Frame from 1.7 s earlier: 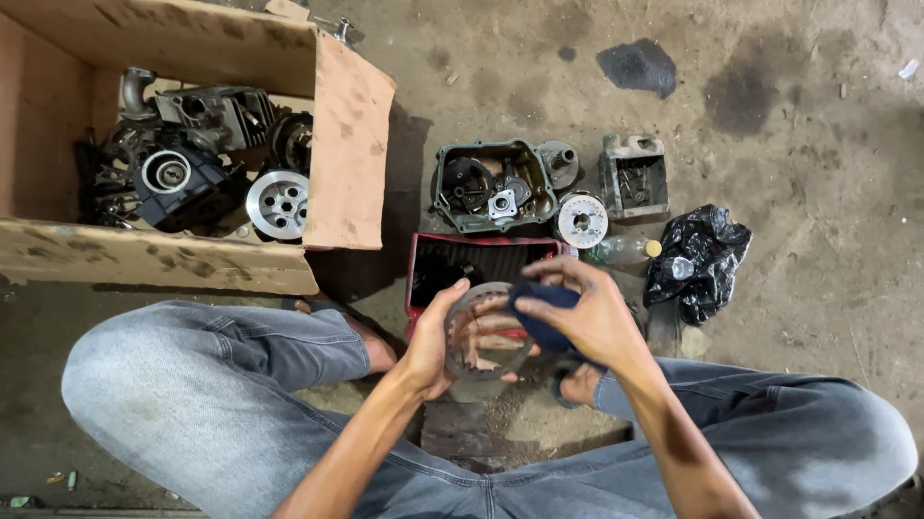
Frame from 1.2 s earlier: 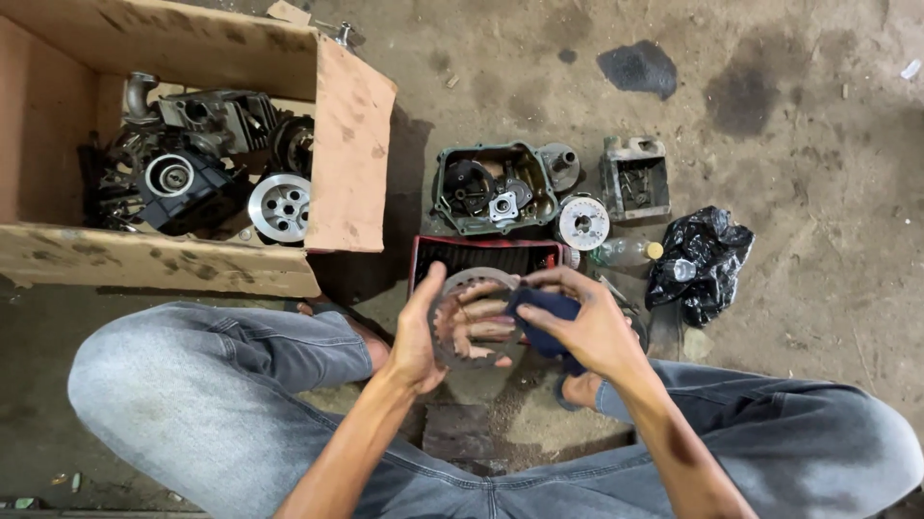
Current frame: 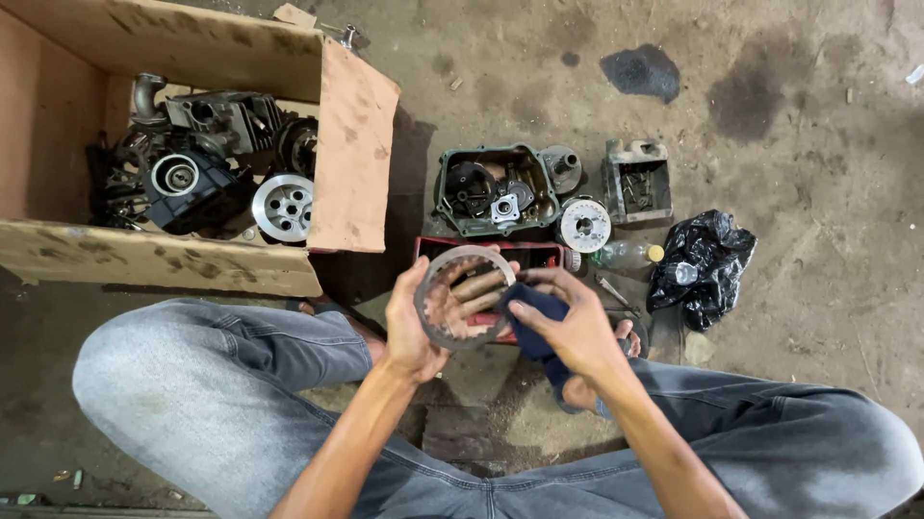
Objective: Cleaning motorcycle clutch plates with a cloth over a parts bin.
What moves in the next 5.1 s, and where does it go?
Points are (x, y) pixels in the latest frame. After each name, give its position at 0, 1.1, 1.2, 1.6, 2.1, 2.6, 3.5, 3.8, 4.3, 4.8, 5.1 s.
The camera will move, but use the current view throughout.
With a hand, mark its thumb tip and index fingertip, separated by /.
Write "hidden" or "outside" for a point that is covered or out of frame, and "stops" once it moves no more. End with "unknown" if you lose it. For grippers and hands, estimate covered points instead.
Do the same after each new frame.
toothed metal clutch plate ring: (466, 297) (468, 298) (469, 298) (464, 294) (459, 298) (472, 304) (480, 303) (478, 303) (478, 301) (482, 308) (463, 296)
dark blue cloth: (534, 323) (529, 323) (529, 324) (502, 353) (520, 332) (533, 325) (492, 357) (492, 355) (476, 357) (472, 360) (462, 346)
left hand: (417, 250)/(486, 250) (415, 255)/(481, 244) (415, 256)/(482, 237) (413, 268)/(470, 234) (398, 271)/(462, 236) (418, 267)/(486, 243) (430, 259)/(495, 245) (428, 254)/(490, 235) (438, 267)/(493, 246) (443, 275)/(501, 254) (419, 264)/(471, 242)
right hand: (507, 312)/(517, 278) (512, 293)/(533, 285) (496, 309)/(512, 300) (489, 342)/(509, 346) (505, 313)/(520, 313) (507, 299)/(524, 298) (471, 356)/(480, 342) (473, 355)/(484, 334) (456, 356)/(468, 331) (458, 355)/(450, 336) (464, 372)/(436, 343)

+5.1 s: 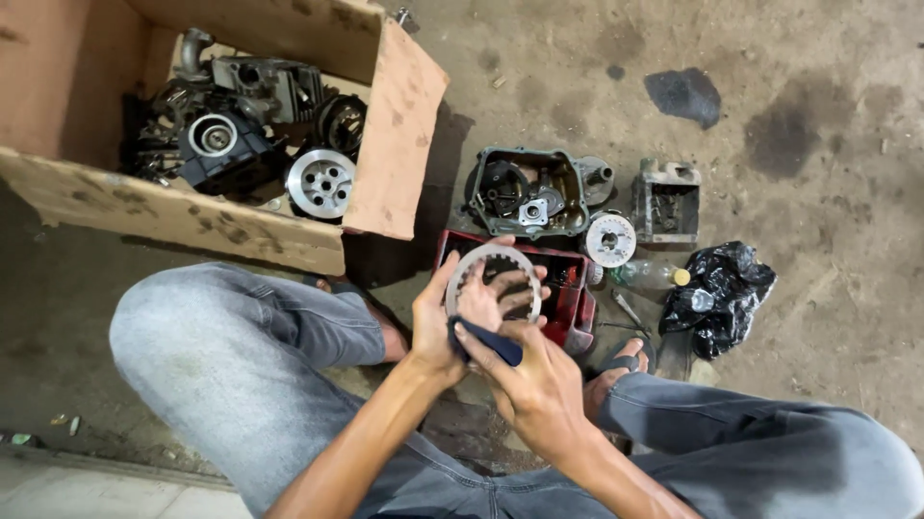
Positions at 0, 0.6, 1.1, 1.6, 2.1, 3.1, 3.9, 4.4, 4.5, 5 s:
toothed metal clutch plate ring: (494, 293) (505, 306) (505, 310) (508, 313) (507, 311) (494, 304) (483, 285) (471, 277) (472, 281) (492, 292)
dark blue cloth: (487, 342) (487, 327) (519, 294) (507, 297) (501, 301) (548, 296) (541, 317) (500, 347) (487, 349) (473, 309)
left hand: (454, 254)/(508, 239) (466, 260)/(530, 252) (472, 281)/(506, 274) (477, 265)/(529, 251) (482, 272)/(538, 252) (454, 262)/(497, 231) (435, 250)/(494, 219) (419, 247)/(469, 214) (427, 251)/(469, 219) (449, 258)/(500, 239)
right hand: (485, 368)/(462, 336) (483, 351)/(459, 309) (510, 307)/(499, 264) (496, 311)/(477, 270) (506, 324)/(476, 278) (552, 311)/(539, 259) (549, 341)/(538, 284) (509, 366)/(490, 315) (497, 368)/(473, 321) (480, 339)/(451, 287)

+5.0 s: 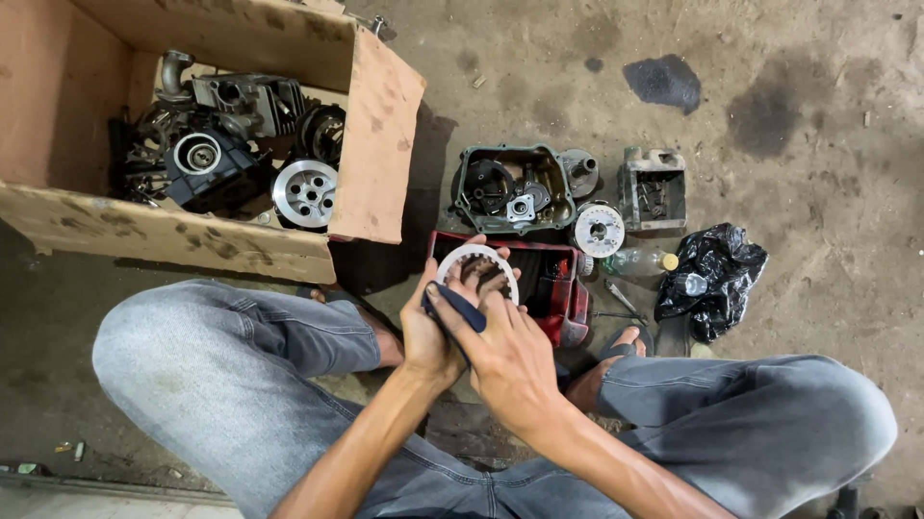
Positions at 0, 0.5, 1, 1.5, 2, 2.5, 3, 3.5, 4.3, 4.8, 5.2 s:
toothed metal clutch plate ring: (476, 291) (475, 299) (449, 283) (449, 284) (453, 287) (460, 291) (467, 300) (482, 308) (520, 285) stops
dark blue cloth: (458, 308) (497, 279) (496, 327) (494, 336) (503, 343) (550, 294) (517, 318) (507, 328) (552, 313) (547, 306) (538, 308)
left hand: (432, 260)/(481, 238) (413, 252)/(481, 237) (399, 258)/(441, 222) (397, 262)/(441, 224) (400, 258)/(455, 222) (407, 253)/(455, 233) (414, 263)/(456, 251) (435, 274)/(478, 269) (507, 288)/(514, 284) (508, 290)/(509, 290) (509, 291)/(509, 291)
right hand: (467, 339)/(434, 288) (505, 287)/(483, 245) (504, 342)/(484, 292) (489, 353)/(463, 310) (504, 355)/(480, 324) (555, 299)/(539, 267) (507, 332)/(491, 321) (508, 338)/(486, 327) (545, 292)/(540, 286) (536, 292)/(536, 288) (523, 293)/(522, 289)

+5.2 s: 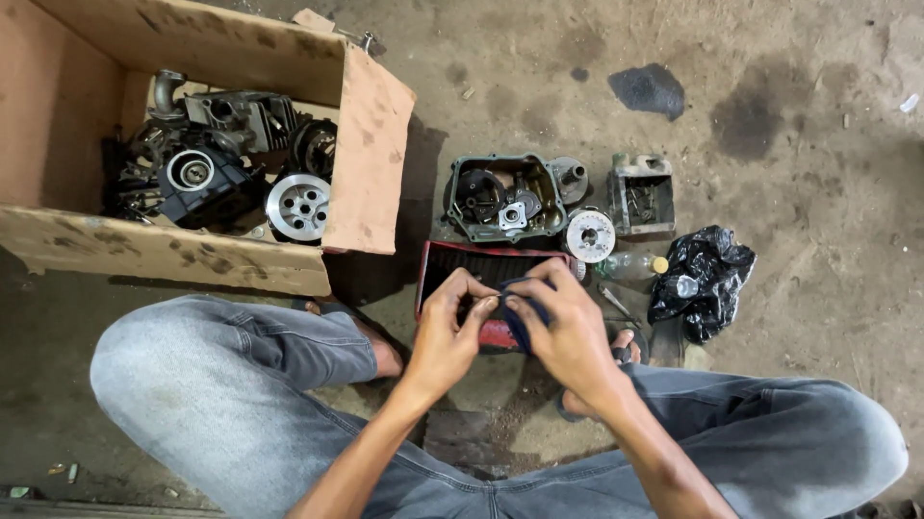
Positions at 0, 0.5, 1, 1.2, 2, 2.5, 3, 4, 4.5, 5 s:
dark blue cloth: (524, 316) (543, 312) (538, 324) (543, 323) (531, 328) (534, 320) (546, 317) (547, 321) (529, 321) (535, 317)
left hand: (496, 300)/(496, 300) (487, 292)/(494, 292) (506, 308)/(508, 310) (494, 301)/(500, 299) (506, 312)/(510, 312) (492, 303)/(498, 302) (473, 294)/(480, 292) (493, 301)/(495, 304) (505, 307)/(504, 313) (493, 301)/(493, 303)
right hand: (509, 301)/(509, 297) (528, 295)/(531, 289) (520, 315)/(525, 309) (530, 311)/(530, 305) (520, 315)/(520, 310) (525, 310)/(525, 304) (538, 299)/(536, 299) (533, 309)/(532, 304) (516, 311)/(518, 309) (523, 308)/(526, 302)

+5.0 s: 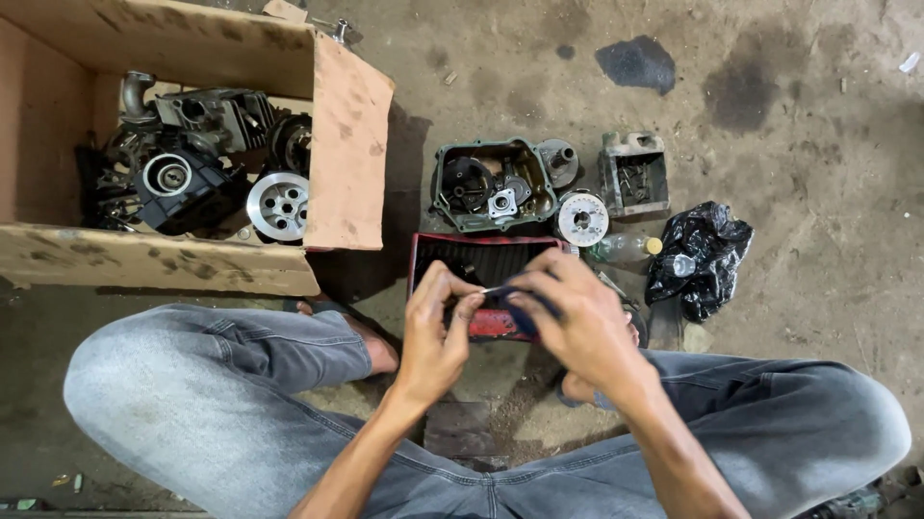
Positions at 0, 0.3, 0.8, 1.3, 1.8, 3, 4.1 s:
dark blue cloth: (525, 307) (512, 307) (534, 299) (516, 313) (544, 303) (518, 315) (520, 309)
left hand: (481, 293)/(482, 295) (485, 295)/(485, 298) (469, 284)/(472, 290) (488, 297)/(488, 303) (456, 280)/(464, 288) (499, 306)/(499, 306) (494, 300)/(496, 302)

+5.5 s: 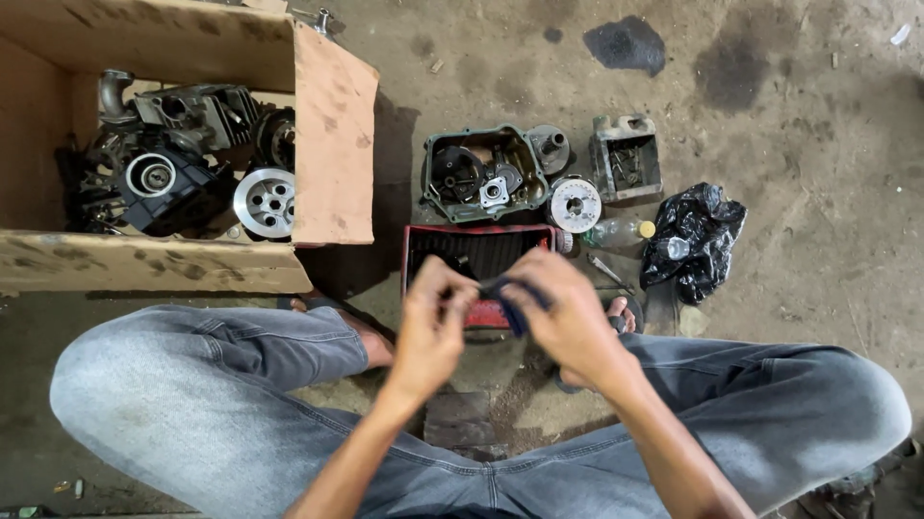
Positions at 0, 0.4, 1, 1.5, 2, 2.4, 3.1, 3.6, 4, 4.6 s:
toothed metal clutch plate ring: (488, 293) (488, 287) (485, 295) (497, 299) (486, 301) (483, 300) (456, 280) (469, 289) (479, 301) (475, 295)
left hand: (472, 289)/(478, 291) (464, 284)/(468, 288) (456, 284)/(462, 285) (479, 288)/(488, 302) (479, 288)/(482, 312) (476, 286)/(480, 311) (398, 262)/(424, 277) (421, 267)/(445, 287) (447, 275)/(463, 297) (432, 273)/(455, 291)
right hand: (504, 288)/(507, 286) (509, 286)/(516, 280) (509, 286)/(511, 278) (521, 298)/(520, 293) (496, 294)/(496, 289) (497, 296)/(499, 289) (502, 290)/(506, 297) (508, 285)/(512, 289) (510, 293)/(508, 292) (509, 285)/(508, 291)

